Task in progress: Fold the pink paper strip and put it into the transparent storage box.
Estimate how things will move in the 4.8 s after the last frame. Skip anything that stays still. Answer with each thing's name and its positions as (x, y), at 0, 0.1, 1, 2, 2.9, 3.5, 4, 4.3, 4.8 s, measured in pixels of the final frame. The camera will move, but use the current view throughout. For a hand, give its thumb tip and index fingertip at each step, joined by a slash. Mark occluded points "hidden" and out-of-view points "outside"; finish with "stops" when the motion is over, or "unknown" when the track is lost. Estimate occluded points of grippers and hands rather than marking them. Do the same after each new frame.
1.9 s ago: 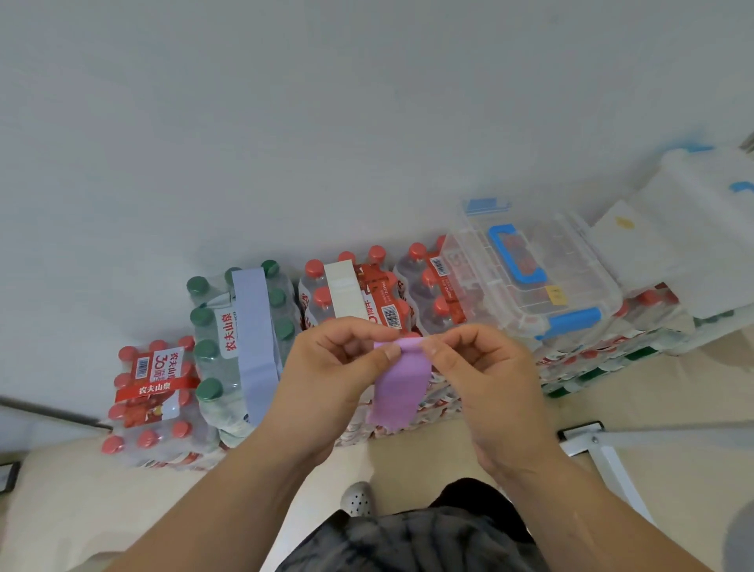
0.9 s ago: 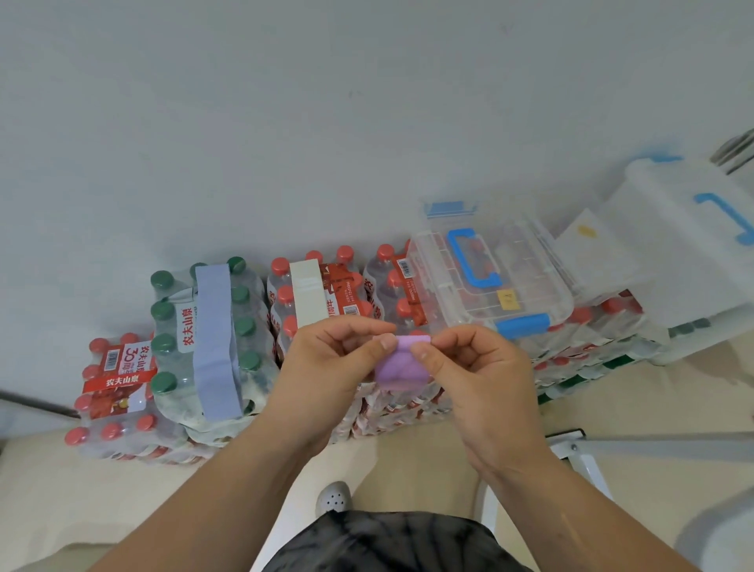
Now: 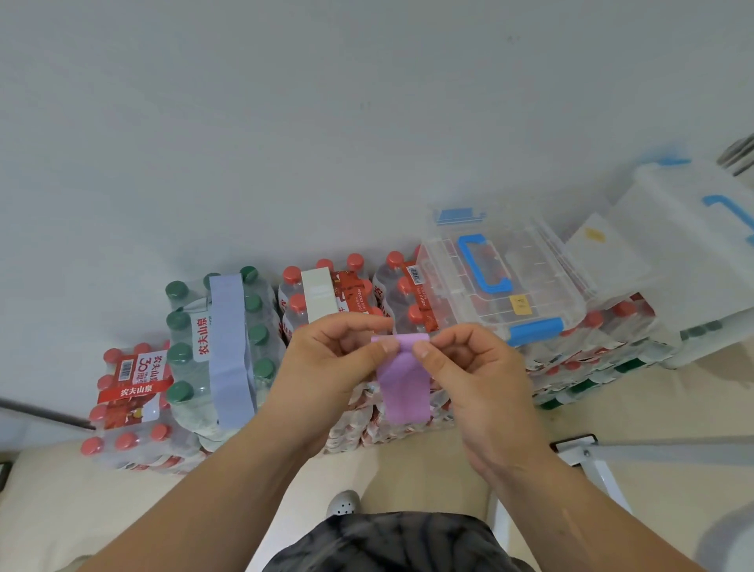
pink paper strip: (404, 379) (384, 378) (314, 373) (333, 347) (325, 367) (317, 365) (316, 366) stops
left hand: (391, 345)/(393, 327) (375, 340)/(380, 329) (302, 355)/(301, 335) (321, 334)/(322, 314) (316, 349)/(316, 328) (307, 338)/(312, 325) (309, 340)/(309, 326) (307, 346)/(307, 330) (303, 353)/(302, 340)
right hand: (416, 346)/(423, 346) (400, 346)/(408, 344) (330, 346)/(329, 338) (347, 326)/(351, 315) (344, 338)/(348, 327) (337, 342)/(341, 326) (337, 341)/(339, 330) (334, 349)/(335, 335) (327, 355)/(327, 340)

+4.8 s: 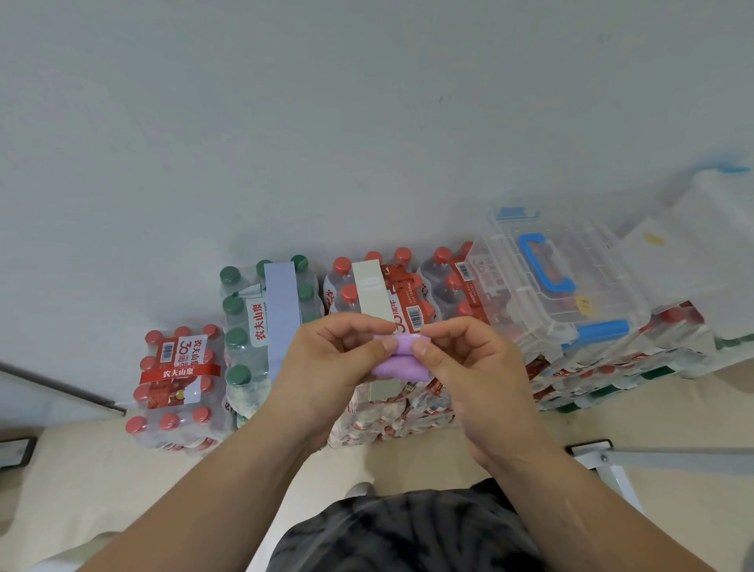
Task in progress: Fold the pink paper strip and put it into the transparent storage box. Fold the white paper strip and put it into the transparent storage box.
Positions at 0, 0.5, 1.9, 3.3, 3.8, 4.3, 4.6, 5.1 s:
pink paper strip: (402, 357) (405, 347) (496, 330) (558, 251) (551, 269) (573, 304) (577, 304) (574, 261)
clear box lid with blue handle: (564, 274) (564, 274) (564, 274) (564, 274) (547, 269) (555, 289) (555, 295) (575, 297)
transparent storage box with blue latches: (553, 287) (553, 287) (553, 287) (553, 287) (536, 278) (548, 297) (549, 303) (572, 307)
left hand: (394, 342)/(396, 329) (398, 339)/(399, 326) (490, 351)/(511, 308) (544, 268)/(568, 266) (542, 310)/(556, 285) (555, 355)/(585, 320) (559, 358)/(587, 317) (565, 281)/(582, 274)
right hand: (417, 345)/(417, 331) (418, 341)/(420, 326) (500, 337)/(513, 321) (630, 300)/(634, 304) (582, 314)/(610, 306) (612, 350)/(638, 333) (623, 366)/(644, 349) (593, 307)/(589, 278)

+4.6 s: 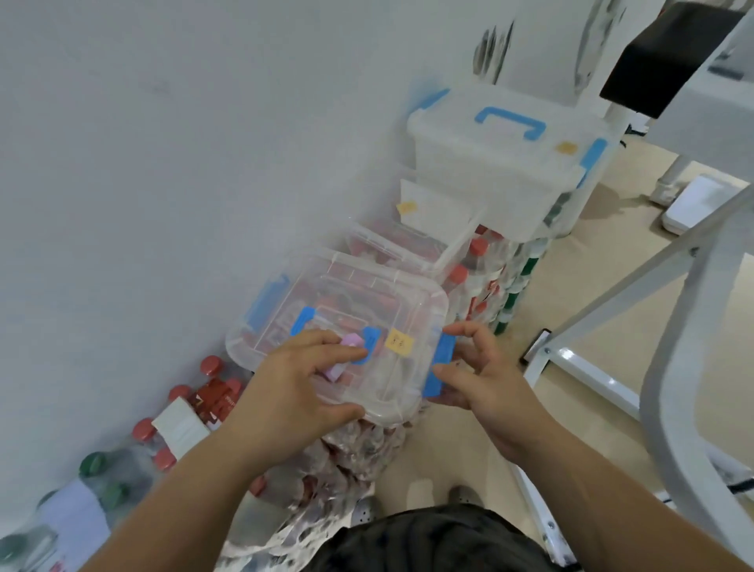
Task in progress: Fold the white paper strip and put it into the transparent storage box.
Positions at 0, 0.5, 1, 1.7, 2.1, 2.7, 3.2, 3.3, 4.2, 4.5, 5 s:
pink paper strip: (349, 346) (302, 320) (216, 314) (289, 300) (356, 362) (357, 350) (354, 351) (348, 354) (84, 474) (22, 565) (78, 531)
clear box lid with blue handle: (342, 333) (352, 330) (348, 329) (334, 329) (332, 323) (334, 321) (338, 318) (332, 317) (167, 446) (115, 524) (133, 526)
left hand: (363, 415)/(365, 353) (313, 342)/(319, 328) (237, 319)/(230, 302) (294, 337)/(291, 314) (375, 440)/(366, 381) (372, 417)/(374, 371) (371, 418)/(375, 375) (367, 422)/(370, 378) (124, 514)/(99, 492) outside outside/(71, 550)
right hand: (433, 365)/(438, 337) (349, 355)/(347, 308) (286, 349)/(291, 298) (366, 356)/(375, 338) (408, 399)/(417, 371) (388, 419)/(398, 353) (394, 348)/(404, 328) (377, 358)/(395, 321) (217, 481)/(208, 417) (148, 532)/(148, 466) (150, 496)/(159, 461)

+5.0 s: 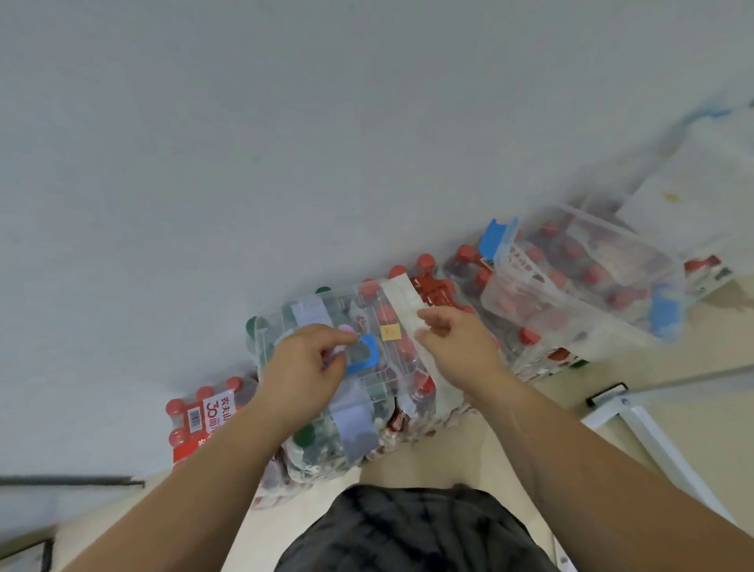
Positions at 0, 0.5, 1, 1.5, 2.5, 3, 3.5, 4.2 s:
pink paper strip: (345, 330) (498, 240) (535, 254) (501, 287) (492, 278) (499, 268) stops
clear box lid with blue handle: (344, 354) (314, 355) (314, 355) (314, 355) (314, 355) (314, 355) (345, 349) (342, 343)
transparent storage box with blue latches: (580, 285) (580, 285) (574, 294) (564, 293) (575, 278) (584, 268) stops
left hand: (338, 354)/(354, 338) (534, 240)/(528, 221) (540, 240)/(521, 233) (522, 249)/(501, 228) (516, 234)/(500, 210) (503, 233)/(484, 214) (357, 306)/(331, 290) (319, 348)/(272, 313)
right hand: (418, 328)/(418, 308) (520, 232)/(516, 245) (555, 240)/(565, 254) (507, 274)/(520, 290) (511, 282)/(503, 278) (538, 222)/(531, 234) (404, 297)/(397, 286) (389, 316)/(391, 285)

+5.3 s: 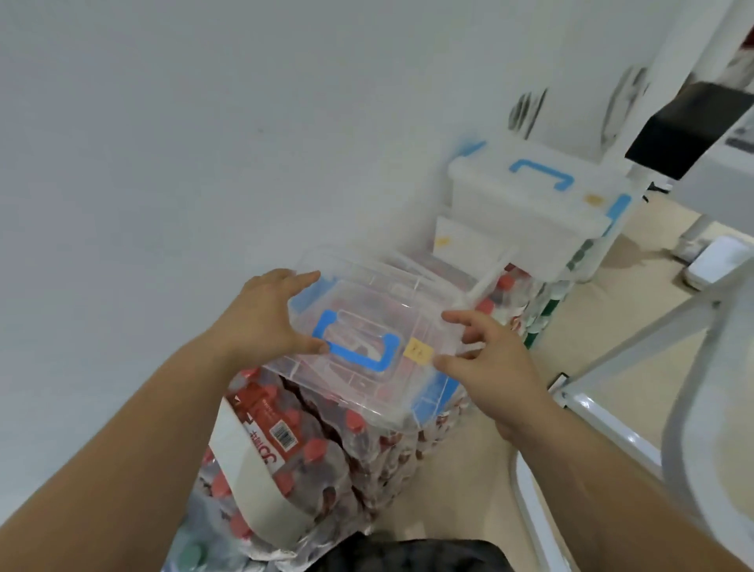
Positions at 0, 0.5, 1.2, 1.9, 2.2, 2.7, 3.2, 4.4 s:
clear box lid with blue handle: (363, 334) (352, 330) (364, 331) (369, 331) (371, 332) (370, 335) (388, 347) (368, 327)
transparent storage box with blue latches: (371, 351) (371, 351) (371, 351) (364, 342) (366, 344) (367, 347) (386, 361) (367, 341)
left hand: (332, 351)/(318, 269) (335, 332)/(330, 268) (347, 328)/(346, 267) (412, 421)/(451, 335) (413, 423)/(451, 335) (373, 329)/(371, 282) (333, 318)/(328, 285) (309, 291)/(311, 265)
right hand: (432, 354)/(440, 313) (408, 358)/(423, 331) (419, 360)/(451, 332) (431, 366)/(471, 356) (441, 374)/(451, 363) (405, 345)/(420, 318) (340, 347)/(352, 309) (312, 316)/(330, 283)

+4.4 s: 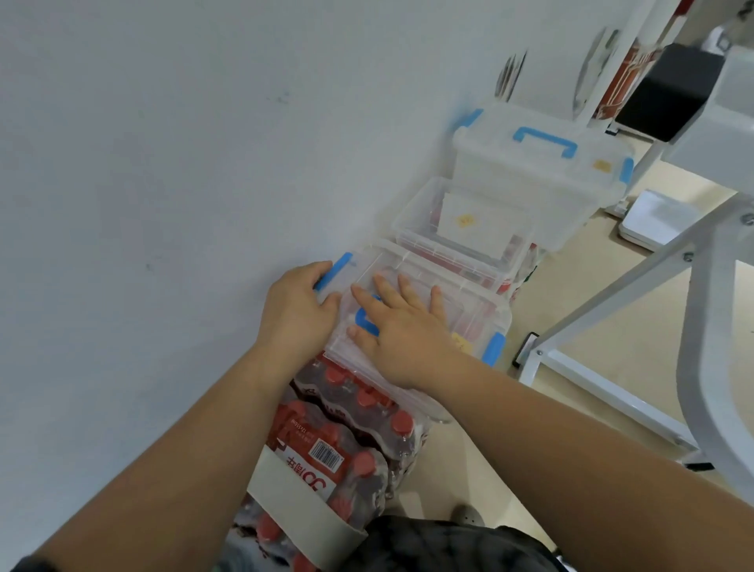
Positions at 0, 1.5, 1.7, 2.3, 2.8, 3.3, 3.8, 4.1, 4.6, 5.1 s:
white paper strip: (300, 507) (300, 507) (294, 492) (293, 504) (331, 567) outside outside outside outside outside
clear box lid with blue handle: (410, 324) (414, 310) stops
transparent storage box with blue latches: (405, 339) (411, 320) stops
left hand: (335, 293)/(330, 262) (221, 507)/(196, 477) (226, 477)/(209, 458) (218, 473)/(220, 473) (283, 546)/(283, 532) outside outside outside outside outside
right hand: (349, 322)/(356, 280) (262, 470)/(248, 436) (247, 452)/(228, 419) (239, 449)/(238, 449) (307, 519)/(303, 527) outside outside outside outside outside

